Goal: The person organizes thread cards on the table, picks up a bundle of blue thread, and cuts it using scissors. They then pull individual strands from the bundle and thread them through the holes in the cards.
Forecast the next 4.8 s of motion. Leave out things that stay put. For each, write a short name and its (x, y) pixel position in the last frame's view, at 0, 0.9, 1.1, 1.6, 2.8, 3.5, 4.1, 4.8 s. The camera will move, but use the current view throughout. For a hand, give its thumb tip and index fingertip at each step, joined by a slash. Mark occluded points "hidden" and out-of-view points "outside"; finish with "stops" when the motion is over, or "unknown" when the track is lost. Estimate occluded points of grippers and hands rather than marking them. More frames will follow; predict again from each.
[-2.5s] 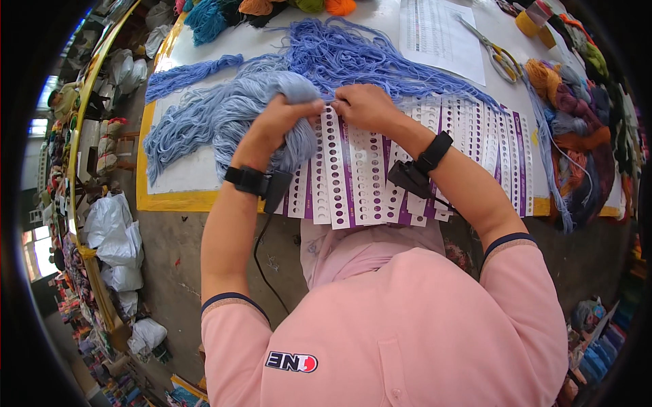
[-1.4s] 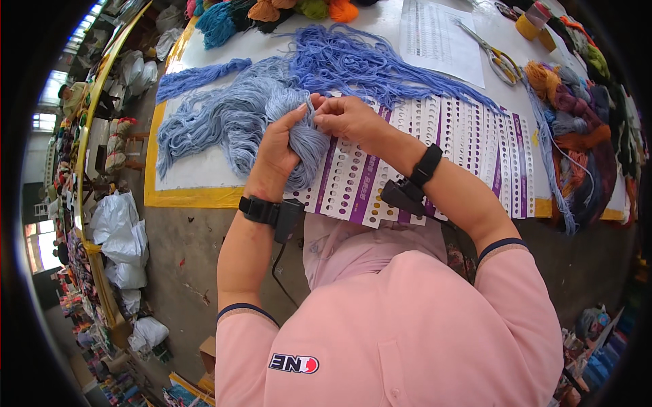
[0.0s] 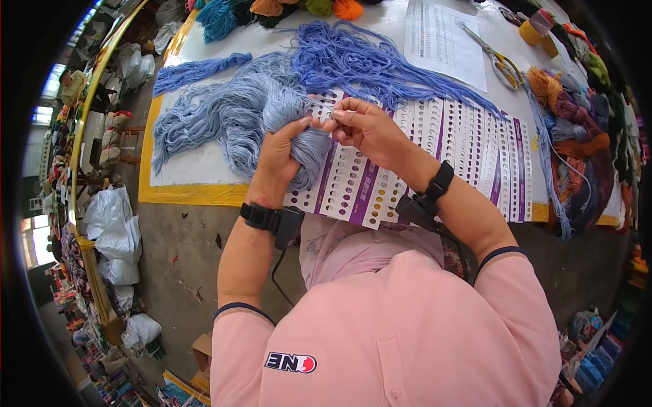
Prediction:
light blue thread bundle: (250, 117) (251, 118) (251, 118) (248, 118) (259, 109) (260, 110) (261, 108) (249, 111)
left hand: (309, 119)/(314, 105) (321, 122)/(315, 98) (319, 117)/(310, 90) (292, 120)/(302, 104) (344, 108)/(344, 107) (344, 110)/(343, 111) (347, 113)/(349, 111) (308, 100)/(320, 93)
right hand: (337, 110)/(335, 114) (335, 120)/(329, 130) (329, 126)/(326, 135) (343, 112)/(339, 119) (357, 106)/(359, 109) (356, 108)/(357, 107) (351, 103)/(355, 113) (353, 103)/(344, 99)

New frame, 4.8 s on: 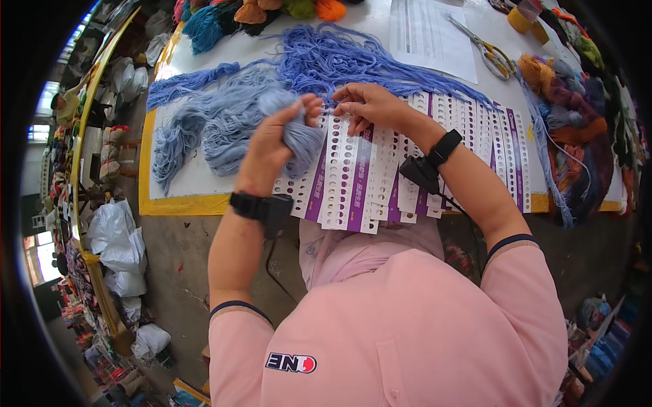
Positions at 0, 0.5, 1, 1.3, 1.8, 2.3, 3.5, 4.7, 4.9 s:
light blue thread bundle: (242, 118) (248, 118) (248, 120) (248, 120) (248, 121) (247, 121) (258, 110) (265, 111) (264, 113)
left hand: (299, 104)/(311, 97) (301, 103)/(317, 95) (316, 116)/(317, 98) (312, 116)/(313, 99) (320, 119)/(317, 102) (311, 119)/(314, 103) (329, 104)/(338, 109) (355, 115)/(357, 117) (352, 116)/(352, 116)
right hand: (344, 104)/(336, 101) (321, 112)/(322, 115) (332, 112)/(331, 114) (337, 109)/(336, 115) (338, 110)/(335, 119) (340, 107)/(338, 114) (376, 115)/(370, 111) (365, 109)/(366, 110) (367, 108)/(367, 111)

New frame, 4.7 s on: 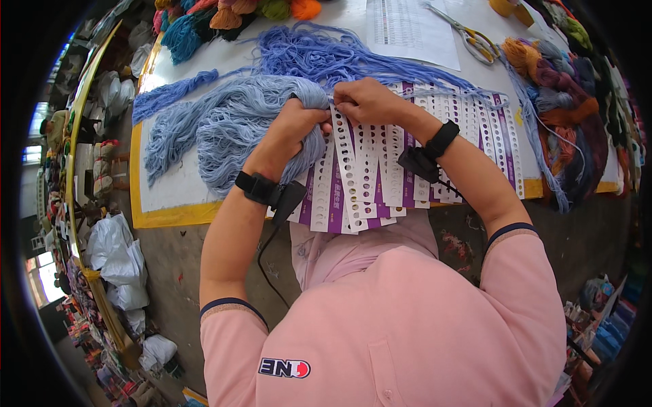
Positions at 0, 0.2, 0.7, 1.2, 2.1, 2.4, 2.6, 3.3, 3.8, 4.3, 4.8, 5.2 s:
left hand: (331, 114)/(333, 115) (328, 115)/(329, 115) (321, 112)/(320, 113) (302, 104)/(312, 108) (322, 112)/(321, 111) (316, 110)/(316, 110) (316, 112)/(319, 112) (317, 107)/(317, 109) (311, 104)/(313, 106) (322, 114)/(321, 110) (320, 109)/(316, 107) (320, 116)/(312, 113)
right hand: (341, 107)/(342, 107) (342, 105)/(343, 108) (342, 103)/(344, 108) (341, 120)/(345, 110) (345, 112)/(346, 107) stops

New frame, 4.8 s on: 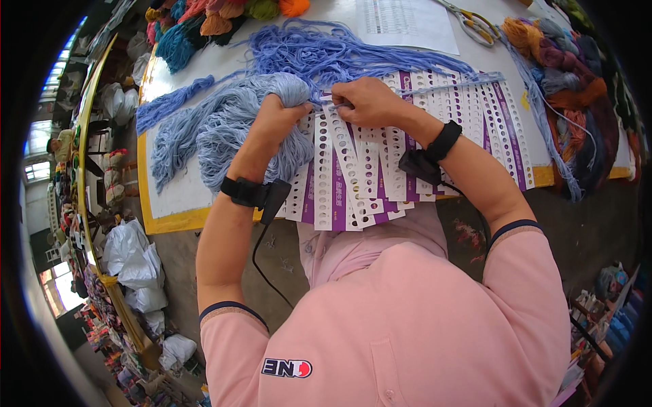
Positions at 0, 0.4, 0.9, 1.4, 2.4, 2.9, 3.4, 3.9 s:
light blue thread bundle: (238, 119) (240, 123) (236, 122) (238, 123) (231, 122) (237, 124) (197, 137) (221, 129)
white and purple thread card: (358, 162) (357, 162) (355, 162) (354, 162) (353, 161) (353, 161) (354, 165) (348, 152)
left hand: (315, 107)/(312, 104) (318, 113)/(309, 110) (306, 107)/(306, 106) (313, 114)/(307, 110) (299, 116)/(300, 113) (323, 116)/(326, 112) (132, 125)/(135, 124) (288, 137)/(274, 139)
right hand: (343, 111)/(342, 105) (343, 111)/(340, 106) (343, 113)/(341, 108) (342, 115)/(340, 107) (341, 107)/(344, 104) (333, 108)/(338, 115) (336, 117)/(345, 118) (361, 220)/(342, 181)

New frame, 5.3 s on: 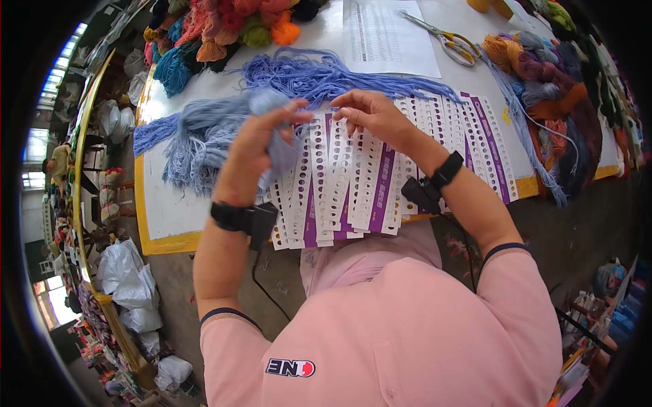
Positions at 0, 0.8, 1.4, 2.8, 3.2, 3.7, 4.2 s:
light blue thread bundle: (229, 137) (240, 139) (237, 142) (203, 147) (234, 138) (242, 135) (242, 136)
left hand: (288, 109)/(300, 105) (289, 119)/(311, 108) (313, 141)/(312, 120) (109, 153)/(116, 140) (308, 123)/(317, 127) (331, 134)/(335, 133) (318, 133)/(316, 134)
right hand: (344, 113)/(336, 110) (306, 138)/(306, 139) (327, 134)/(324, 143) (558, 50)/(561, 57) (347, 124)/(351, 126) (345, 131)/(343, 128) (342, 131)/(347, 127)

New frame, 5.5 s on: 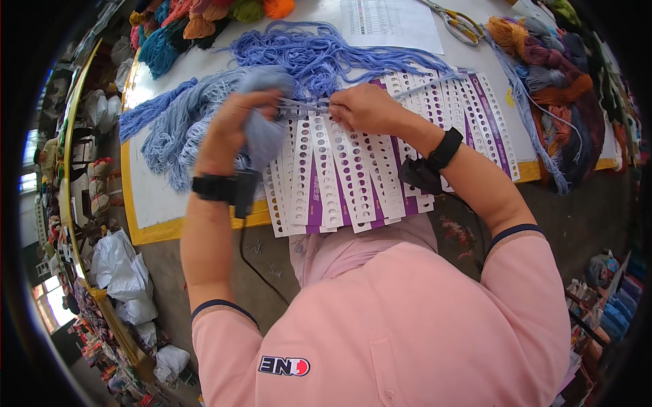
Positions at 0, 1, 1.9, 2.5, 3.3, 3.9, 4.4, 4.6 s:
light blue thread bundle: (219, 117) (216, 139) (216, 140) (204, 144) (200, 128) (231, 115) stops
white and purple thread card: (359, 170) (334, 180) stops
left hand: (275, 96)/(278, 90) (273, 109)/(289, 98) (293, 124)/(291, 103) (225, 130)/(245, 110) (251, 96)/(260, 93) (332, 109)/(332, 115) (332, 115)/(336, 114) (321, 114)/(324, 112)
right hand: (333, 111)/(341, 118) (295, 112)/(298, 117) (311, 109)/(308, 119) (323, 103)/(323, 112) (355, 91)/(355, 95) (351, 99)/(350, 99) (341, 109)/(342, 105) (338, 110)/(341, 109)

